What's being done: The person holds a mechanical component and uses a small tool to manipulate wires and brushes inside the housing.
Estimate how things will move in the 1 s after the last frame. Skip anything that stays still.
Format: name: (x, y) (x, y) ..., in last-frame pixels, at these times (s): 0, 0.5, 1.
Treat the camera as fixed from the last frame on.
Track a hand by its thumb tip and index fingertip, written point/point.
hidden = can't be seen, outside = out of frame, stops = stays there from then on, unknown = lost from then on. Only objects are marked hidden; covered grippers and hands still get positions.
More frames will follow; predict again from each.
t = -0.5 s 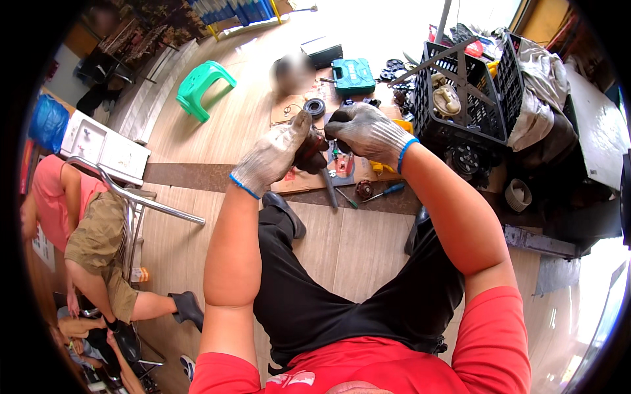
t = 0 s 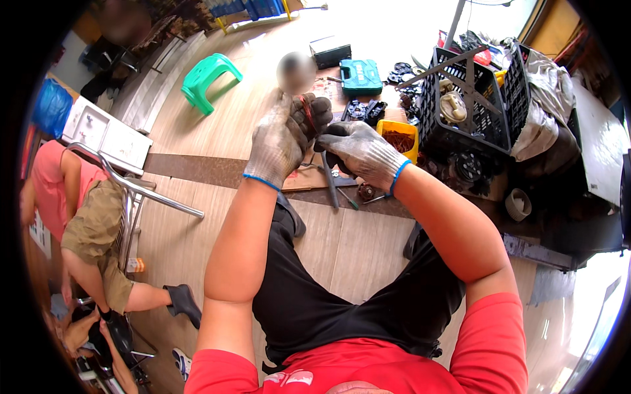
dark motor housing with red wires: (310, 115) (300, 122) (319, 152)
small dark hand tool: (332, 158) (330, 157) (352, 144)
left hand: (276, 91)/(313, 96) (267, 89)/(298, 96) (319, 114)/(322, 146)
right hand: (325, 146)/(318, 148) (318, 153)/(321, 156) (352, 141)/(339, 142)

